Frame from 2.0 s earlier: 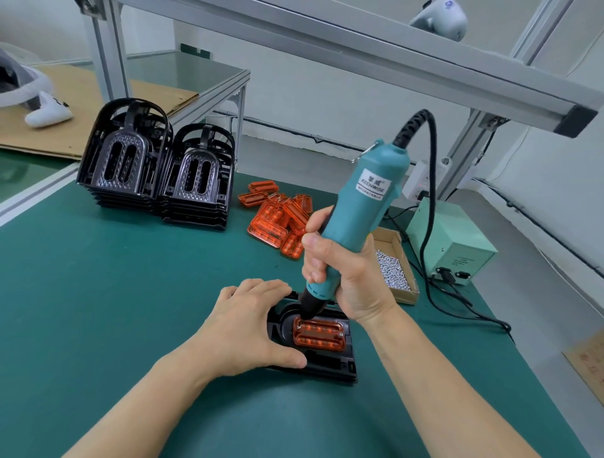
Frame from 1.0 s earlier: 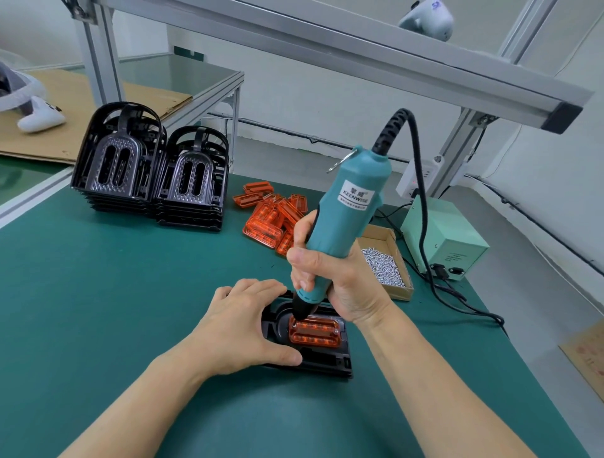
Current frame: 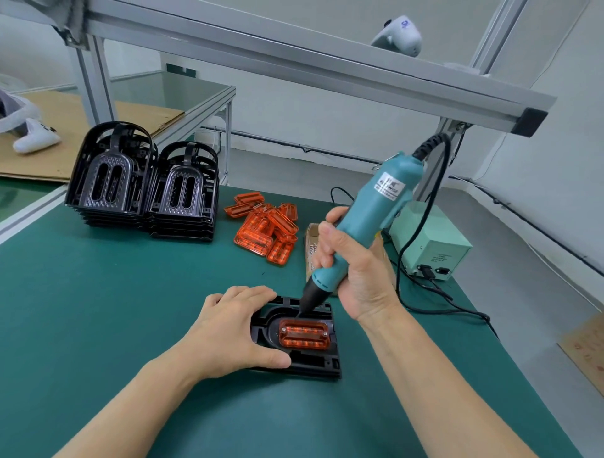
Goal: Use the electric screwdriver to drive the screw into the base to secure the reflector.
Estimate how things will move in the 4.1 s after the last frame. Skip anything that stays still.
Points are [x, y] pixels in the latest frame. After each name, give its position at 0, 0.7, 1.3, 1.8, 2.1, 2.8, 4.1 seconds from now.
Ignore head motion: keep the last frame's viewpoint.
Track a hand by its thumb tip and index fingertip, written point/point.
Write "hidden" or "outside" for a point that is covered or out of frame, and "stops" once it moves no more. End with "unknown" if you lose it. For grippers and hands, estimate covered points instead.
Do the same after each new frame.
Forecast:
teal electric screwdriver: [363, 225] [501, 276] [474, 346] [457, 346] [453, 345] [446, 349] [438, 340]
black base with fitted orange reflector: [289, 337] [288, 336] [288, 334] [287, 335] [287, 335] [287, 335] [250, 305]
left hand: [290, 366]/[282, 287] [293, 360]/[279, 283] [294, 372]/[281, 281] [292, 373]/[281, 280] [292, 373]/[282, 281] [289, 376]/[285, 280] [205, 315]/[173, 275]
right hand: [315, 229]/[326, 222] [476, 235]/[475, 260] [445, 306]/[467, 337] [428, 308]/[455, 326] [416, 317]/[453, 325] [415, 321]/[454, 324] [261, 279]/[265, 261]

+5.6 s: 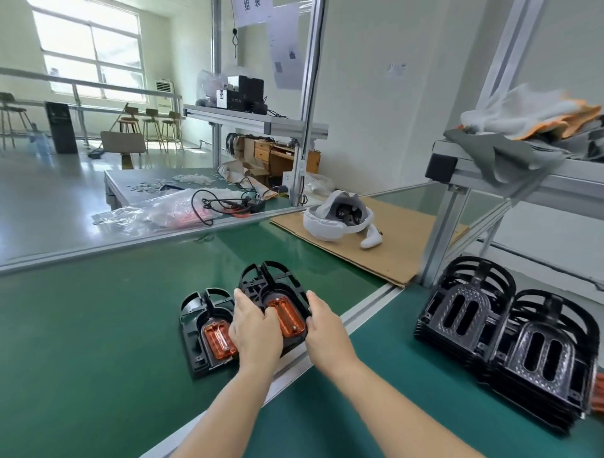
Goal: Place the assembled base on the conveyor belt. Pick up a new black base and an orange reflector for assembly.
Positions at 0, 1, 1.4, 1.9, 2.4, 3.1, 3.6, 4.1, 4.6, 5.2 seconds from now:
black plastic base: [545, 349] [545, 349] [545, 349] [545, 349] [545, 349] [531, 347] outside outside outside outside
left hand: [265, 309]/[233, 287] [268, 301]/[231, 284] [321, 300]/[299, 272] [447, 349]/[429, 309] [461, 316]/[422, 282] [513, 371]/[479, 320] outside outside outside outside
right hand: [310, 315]/[306, 286] [302, 312]/[304, 284] [348, 331]/[350, 298] [499, 377]/[521, 337] [498, 364]/[512, 319] [583, 407]/[589, 372] outside outside outside outside

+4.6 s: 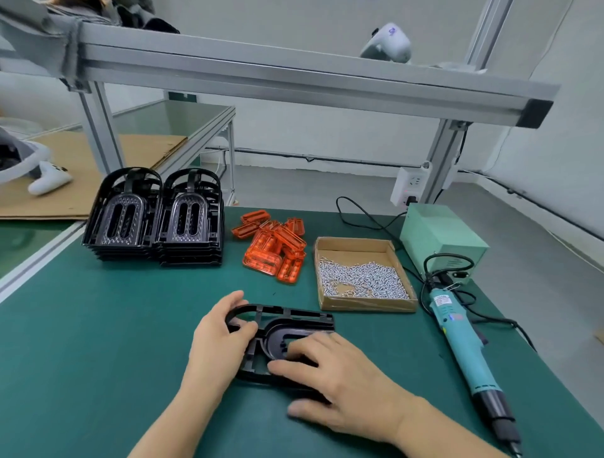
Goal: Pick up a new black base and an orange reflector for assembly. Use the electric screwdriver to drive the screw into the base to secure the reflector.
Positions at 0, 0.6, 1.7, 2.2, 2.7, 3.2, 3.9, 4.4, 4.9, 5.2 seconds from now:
teal electric screwdriver: [469, 359] [469, 359] [469, 359] [469, 359] [469, 359] [469, 359] [468, 324] [496, 267] [484, 256] [481, 255]
black plastic base: [278, 344] [273, 350] [277, 356] [277, 356] [277, 355] [276, 355] [271, 355] stops
orange reflector: [290, 270] [288, 270] [300, 288] [295, 332] [295, 348] stops
left hand: [251, 324]/[245, 293] [234, 325]/[252, 299] [276, 290]/[285, 281] [276, 313]/[291, 310] [294, 359]/[294, 309] [290, 366]/[297, 334] [346, 278]/[347, 277] [344, 280]/[341, 282] [347, 283]/[347, 289] [347, 281]/[342, 288]
right hand: [287, 396]/[272, 360] [292, 270]/[286, 258] [324, 290]/[321, 283] [310, 346]/[308, 333] [307, 360]/[300, 333] [405, 320]/[405, 291] [442, 341]/[449, 309] [450, 259]/[467, 247] [434, 251]/[449, 235] [432, 247]/[446, 234]

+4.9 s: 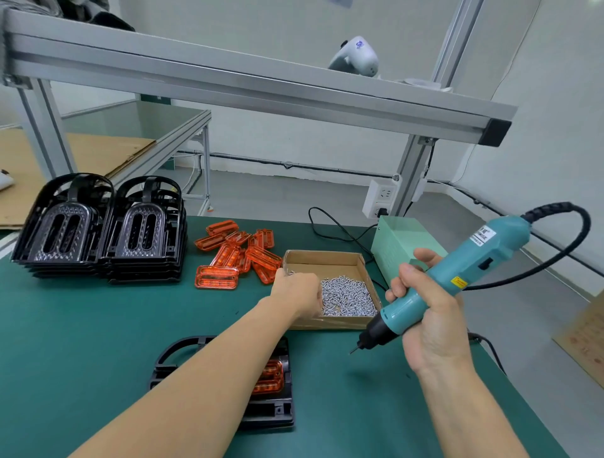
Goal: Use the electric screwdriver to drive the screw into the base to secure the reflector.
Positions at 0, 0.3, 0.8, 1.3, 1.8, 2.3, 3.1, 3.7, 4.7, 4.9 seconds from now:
teal electric screwdriver: [445, 281] [442, 281] [443, 283] [438, 284] [443, 285] [440, 274] [427, 278] [412, 284] [326, 271] [320, 271]
small silver screw: hidden hidden hidden hidden hidden [283, 313] [279, 345] [280, 348] [267, 374] [266, 373]
left hand: [315, 299]/[315, 305] [315, 297]/[310, 304] [320, 298]/[316, 296] [316, 304]/[321, 308] [313, 288]/[319, 293] [281, 320]/[286, 309] [283, 357]/[279, 346] [285, 353]/[281, 333] [271, 423]/[287, 372] [270, 424]/[286, 372]
right hand: [398, 270]/[414, 254] [396, 267]/[411, 252] [396, 269]/[410, 256] [389, 272]/[406, 260] [394, 271]/[410, 261] [397, 250]/[409, 245] [388, 247]/[392, 244] [372, 259]/[377, 253] [289, 276]/[293, 267] [283, 277]/[288, 267]

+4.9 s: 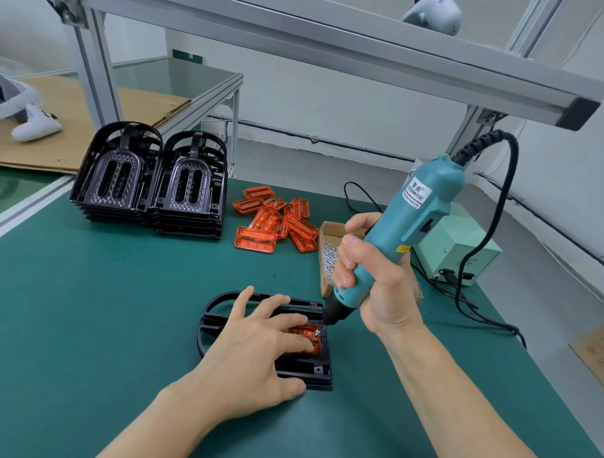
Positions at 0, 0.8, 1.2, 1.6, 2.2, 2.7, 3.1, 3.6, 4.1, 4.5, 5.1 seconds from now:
teal electric screwdriver: [396, 236] [373, 235] [366, 231] [376, 234] [364, 235] [376, 235] [389, 236] [464, 182] [422, 217] [413, 218] [413, 221]
left hand: [311, 380]/[325, 336] [310, 383]/[325, 337] [310, 381]/[325, 336] [311, 382]/[324, 339] [311, 382]/[324, 338] [312, 383]/[325, 341] [317, 379]/[329, 336] [317, 390]/[315, 363] [322, 376]/[312, 358] stops
right hand: [340, 242]/[347, 233] [318, 260]/[318, 246] [313, 253]/[333, 240] [321, 265]/[327, 244] [315, 273]/[310, 256] [329, 259]/[322, 241] [339, 261]/[339, 245] [411, 183]/[428, 175] [390, 206]/[403, 206] [383, 208]/[395, 207] [383, 209]/[396, 209]

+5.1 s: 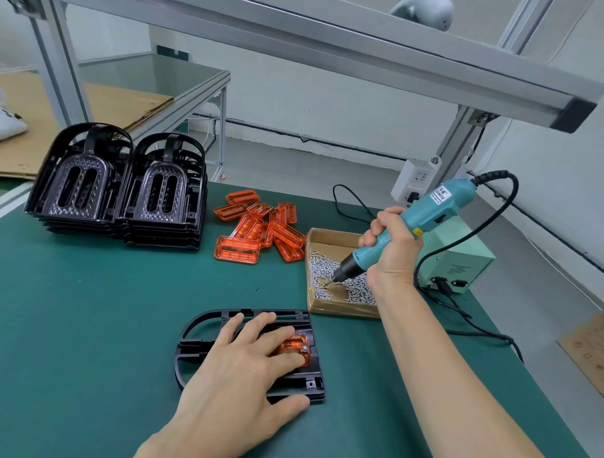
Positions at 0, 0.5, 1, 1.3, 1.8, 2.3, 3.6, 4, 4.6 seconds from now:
teal electric screwdriver: [404, 230] [426, 236] [431, 240] [446, 234] [393, 254] [348, 254] [351, 246] [386, 238] [503, 303]
small silver screw: hidden [338, 291] [341, 303] [342, 299] [279, 344] [249, 363] [251, 357] hidden hidden
left hand: [307, 408]/[297, 382] [316, 406]/[301, 384] [316, 335]/[321, 309] [278, 345]/[283, 314] [271, 403]/[262, 314] [269, 396]/[262, 323] [268, 394]/[262, 317] [280, 372]/[268, 337] [282, 393]/[259, 347]
right hand: [372, 217]/[386, 218] [392, 226]/[407, 226] [393, 230]/[408, 229] [408, 216]/[429, 220] [355, 241]/[370, 241] [294, 259]/[310, 259] [300, 247]/[317, 243] [333, 232]/[352, 234] [474, 251]/[474, 277]

